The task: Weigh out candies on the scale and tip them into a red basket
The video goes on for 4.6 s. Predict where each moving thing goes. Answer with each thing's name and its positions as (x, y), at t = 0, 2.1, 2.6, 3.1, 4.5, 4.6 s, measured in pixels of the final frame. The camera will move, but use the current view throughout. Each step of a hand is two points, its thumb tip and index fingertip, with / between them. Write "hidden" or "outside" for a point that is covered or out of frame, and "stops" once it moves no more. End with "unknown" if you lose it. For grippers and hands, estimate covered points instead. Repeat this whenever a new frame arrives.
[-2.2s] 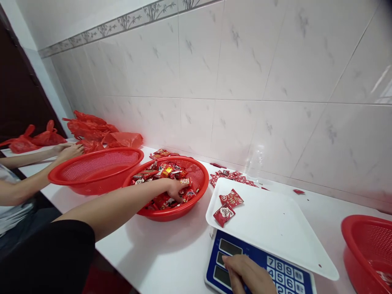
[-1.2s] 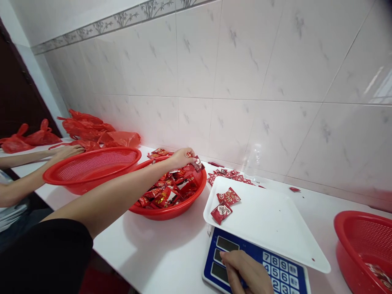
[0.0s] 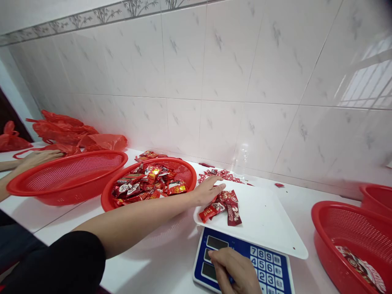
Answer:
red candy packet with white patterned label: hidden hidden (176, 171) (202, 177) (219, 218) (219, 218)
left hand: (226, 187)/(225, 180) (178, 189)/(178, 185) (177, 171)/(177, 170) (201, 183)/(203, 178) (177, 193)/(177, 190) (179, 190)/(179, 187)

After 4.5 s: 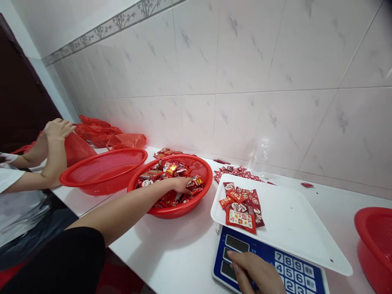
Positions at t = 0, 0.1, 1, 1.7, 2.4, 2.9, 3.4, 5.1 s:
handful of red wrapped candies: (239, 198) (239, 198) (239, 198) (246, 191) (233, 190) stops
left hand: (193, 187)/(193, 184) (195, 184)/(195, 181) (241, 200)/(239, 177) (252, 193)/(251, 189) (211, 210)/(212, 200) (210, 207)/(212, 198) (212, 205)/(214, 195) (212, 212)/(217, 207)

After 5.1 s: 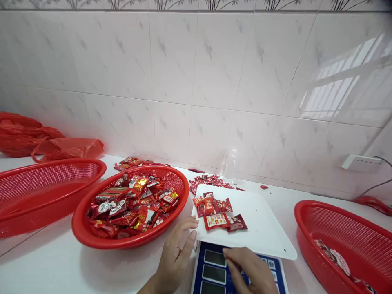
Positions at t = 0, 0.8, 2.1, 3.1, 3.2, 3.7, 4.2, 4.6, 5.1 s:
handful of red wrapped candies: (212, 205) (212, 205) (212, 205) (212, 205) (212, 205) (218, 201) (227, 203) (251, 205) (264, 199)
red candy packet with white patterned label: (216, 220) (216, 220) (216, 220) (216, 220) (216, 220) (213, 192) (224, 202) (253, 211) (265, 206)
dark red nougat packet: (236, 223) (243, 213) (243, 217) (238, 221) (238, 221) (238, 221) (238, 221) (238, 221) (241, 223)
left hand: (193, 234)/(198, 227) (194, 232)/(199, 228) (237, 211)/(232, 226) (224, 229)/(225, 201) (224, 229)/(227, 203) (220, 195)/(218, 182) (234, 209)/(229, 185) (239, 215)/(226, 182) (250, 238)/(240, 200)
right hand: (231, 263)/(224, 257) (247, 208)/(238, 209) (242, 220)/(246, 242) (241, 214)/(236, 201) (239, 217)/(233, 203) (241, 217)/(234, 206) (230, 212)/(239, 190) (254, 193)/(256, 185) (266, 189)/(267, 188)

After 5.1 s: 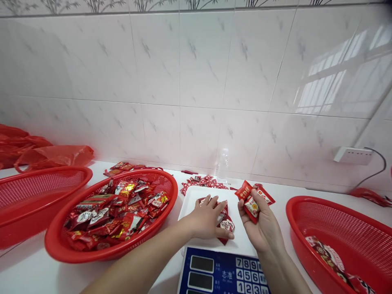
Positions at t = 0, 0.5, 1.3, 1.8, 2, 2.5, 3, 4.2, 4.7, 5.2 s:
handful of red wrapped candies: (252, 200) (249, 199) (215, 206) (213, 203) (212, 205) (210, 204) (209, 204) (216, 211) (220, 210) (213, 198)
dark red nougat packet: (226, 227) (217, 198) (208, 194) (207, 194) (203, 196) (200, 190) (199, 190) hidden hidden hidden
left hand: (236, 243)/(228, 202) (214, 205)/(219, 197) (215, 198)/(215, 195) (219, 199)/(219, 192) (221, 203)/(220, 194) (212, 198)/(212, 194) (216, 200)/(214, 192) (221, 217)/(223, 198) (223, 221)/(220, 199) (214, 205)/(209, 193)
right hand: (251, 190)/(253, 188) (247, 190)/(250, 189) (217, 206)/(217, 197) (212, 219)/(223, 190) (214, 224)/(224, 191) (210, 224)/(221, 190) (211, 223)/(223, 191) (223, 223)/(213, 215) (222, 223)/(214, 216) (250, 214)/(254, 210)

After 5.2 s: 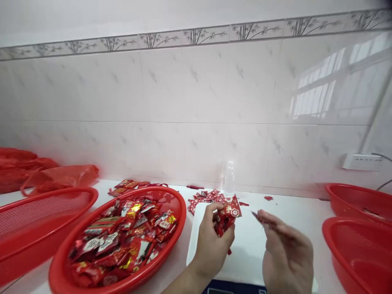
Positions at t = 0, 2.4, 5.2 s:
handful of red wrapped candies: (226, 216) (224, 241) hidden
left hand: (228, 225)/(222, 210) (218, 250)/(228, 241) (162, 226)/(162, 222)
right hand: (270, 233)/(274, 229) (372, 262)/outside unknown

